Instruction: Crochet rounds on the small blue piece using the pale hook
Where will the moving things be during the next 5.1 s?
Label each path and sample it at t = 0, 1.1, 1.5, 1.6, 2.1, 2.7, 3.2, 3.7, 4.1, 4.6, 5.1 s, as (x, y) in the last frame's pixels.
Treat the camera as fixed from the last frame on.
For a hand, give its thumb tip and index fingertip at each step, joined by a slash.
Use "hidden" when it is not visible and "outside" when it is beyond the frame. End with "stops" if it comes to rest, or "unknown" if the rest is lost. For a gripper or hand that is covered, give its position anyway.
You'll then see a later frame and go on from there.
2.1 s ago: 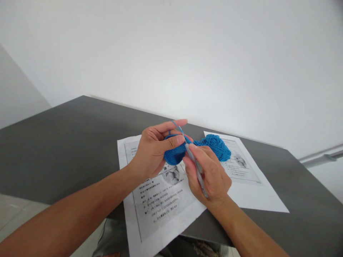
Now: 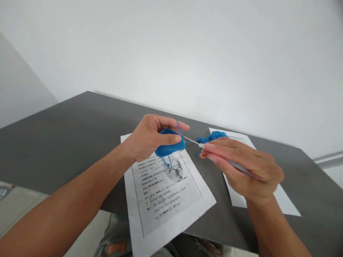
pale crochet hook: (222, 158) (225, 147) (215, 143) (215, 143) (215, 143) (219, 148) (221, 146) (224, 150) (227, 152) (229, 154) (223, 161)
small round blue crochet piece: (170, 143) (171, 144) (182, 146) (183, 147) (182, 146) (182, 148) (184, 148) (184, 149) (182, 148) (180, 146) (178, 141)
left hand: (189, 141)/(188, 129) (191, 141)/(188, 132) (199, 140)/(194, 132) (200, 141)/(193, 135) (198, 143)/(193, 129) (198, 144)/(193, 119) (198, 143)/(196, 123) (194, 142)/(194, 123) (193, 141)/(192, 122) (189, 139)/(190, 120) (183, 136)/(191, 124)
right hand: (205, 156)/(203, 146) (219, 141)/(213, 139) (211, 136)/(205, 135) (212, 136)/(207, 135) (211, 139)/(208, 135) (212, 145)/(212, 137) (218, 145)/(214, 136) (212, 151)/(213, 140) (213, 151)/(215, 142) (210, 152)/(212, 143) (204, 157)/(203, 147)

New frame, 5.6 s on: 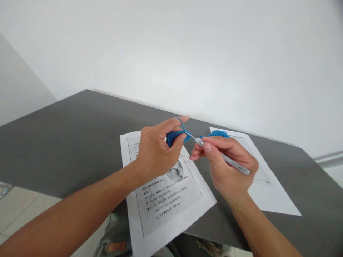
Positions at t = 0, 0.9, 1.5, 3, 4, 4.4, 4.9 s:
pale crochet hook: (218, 153) (210, 165) (217, 164) (216, 143) (205, 158) (220, 156) (223, 156)
small round blue crochet piece: (177, 139) (179, 147) (179, 147) (177, 142) (176, 146) (176, 146) (172, 147)
left hand: (184, 135)/(190, 122) (200, 137)/(192, 117) (199, 135)/(191, 117) (189, 135)/(190, 125) (199, 134)/(192, 119) (195, 136)/(191, 124) (189, 140)/(190, 130)
right hand: (201, 144)/(201, 140) (193, 155)/(192, 146) (197, 157)/(198, 146) (214, 135)/(207, 137) (190, 156)/(195, 139) (200, 154)/(203, 143) (204, 156)/(207, 143)

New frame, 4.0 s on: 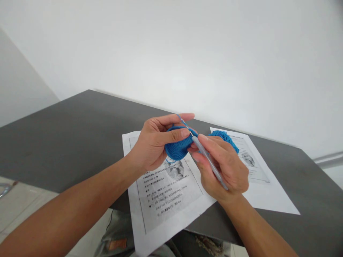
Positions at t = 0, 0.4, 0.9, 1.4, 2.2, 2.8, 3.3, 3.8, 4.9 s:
pale crochet hook: (206, 156) (220, 153) (223, 154) (226, 159) (226, 160) (230, 161) (235, 165) (228, 148) (216, 144)
small round blue crochet piece: (178, 143) (178, 144) (174, 145) (172, 146) (169, 148) (170, 149) (170, 152) (173, 150) (184, 145)
left hand: (200, 132)/(193, 118) (196, 135)/(193, 123) (190, 138)/(191, 129) (188, 141)/(189, 133) (186, 147)/(187, 140) (189, 147)/(188, 141) (187, 152)/(188, 147) (193, 148)/(188, 144) (200, 144)/(197, 134)
right hand: (192, 154)/(197, 137) (201, 152)/(204, 140) (205, 154)/(208, 141) (206, 158)/(207, 146) (208, 160)/(206, 151) (208, 159)/(209, 149) (212, 165)/(210, 157) (225, 141)/(217, 142) (216, 139)/(212, 134)

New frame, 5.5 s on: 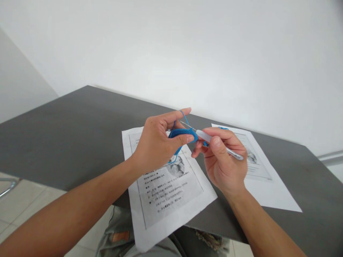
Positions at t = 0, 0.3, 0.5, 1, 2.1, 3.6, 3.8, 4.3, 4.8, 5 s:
pale crochet hook: (213, 141) (214, 140) (221, 135) (217, 93) (169, 157) (215, 108) (268, 56) hidden (205, 73) (235, 110)
small round blue crochet piece: (182, 138) (182, 140) (185, 139) (167, 122) (148, 156) (165, 125) (185, 97) (190, 43) (167, 98) (194, 130)
left hand: (198, 137)/(193, 111) (201, 139)/(197, 111) (206, 135)/(200, 115) (177, 83)/(174, 100) (148, 111)/(143, 124) (173, 83)/(174, 97) (188, 47)/(198, 55) unknown
right hand: (213, 138)/(207, 132) (213, 135)/(206, 129) (213, 122)/(208, 128) (193, 136)/(201, 102) (173, 135)/(169, 133) (189, 121)/(204, 124) (205, 107)/(212, 105) (194, 144)/(193, 134) (210, 147)/(217, 125) (234, 145)/(242, 109)

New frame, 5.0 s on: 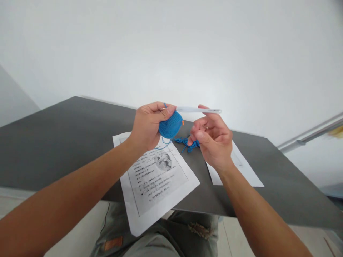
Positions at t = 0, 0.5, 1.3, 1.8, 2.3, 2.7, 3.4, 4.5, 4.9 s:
pale crochet hook: (194, 110) (194, 129) (195, 136) (194, 137) (192, 143) (193, 143) (190, 145) (197, 136) (197, 134)
small round blue crochet piece: (170, 125) (175, 142) (174, 142) (173, 141) (173, 143) (173, 141) (173, 143) (173, 140) (175, 142)
left hand: (183, 104)/(173, 112) (185, 132)/(183, 118) (183, 134)/(178, 118) (179, 131)/(179, 120) (176, 134)/(176, 115) (178, 130)/(174, 116) (182, 135)/(173, 110) (180, 134)/(173, 111) (183, 138)/(175, 112)
right hand: (196, 132)/(200, 109) (193, 126)/(191, 126) (189, 131)/(189, 133) (188, 130)/(189, 133) (184, 138)/(185, 135) (186, 137)/(186, 136) (184, 140)/(184, 133) (192, 128)/(190, 131) (197, 125)/(191, 130)

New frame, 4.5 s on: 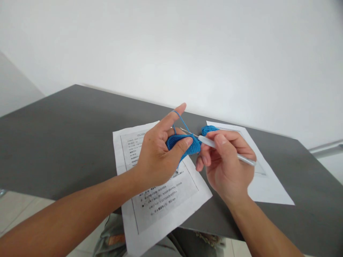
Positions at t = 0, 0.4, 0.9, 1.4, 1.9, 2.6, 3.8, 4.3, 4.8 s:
pale crochet hook: (221, 147) (220, 143) (220, 140) (225, 140) (236, 142) (244, 155) (228, 153) (221, 164) (222, 159)
left hand: (194, 139)/(184, 105) (199, 147)/(187, 106) (197, 142)/(183, 107) (199, 143)/(185, 110) (197, 143)/(185, 110) (192, 140)/(185, 107) (186, 135)/(188, 111) (187, 135)/(190, 112) (199, 139)/(191, 112)
right hand: (214, 134)/(210, 138) (222, 130)/(211, 136) (225, 133)/(208, 132) (231, 133)/(211, 136) (242, 136)/(224, 138) (233, 152)/(224, 142) (207, 144)/(212, 150) (197, 158)/(196, 158) (206, 149)/(212, 149)

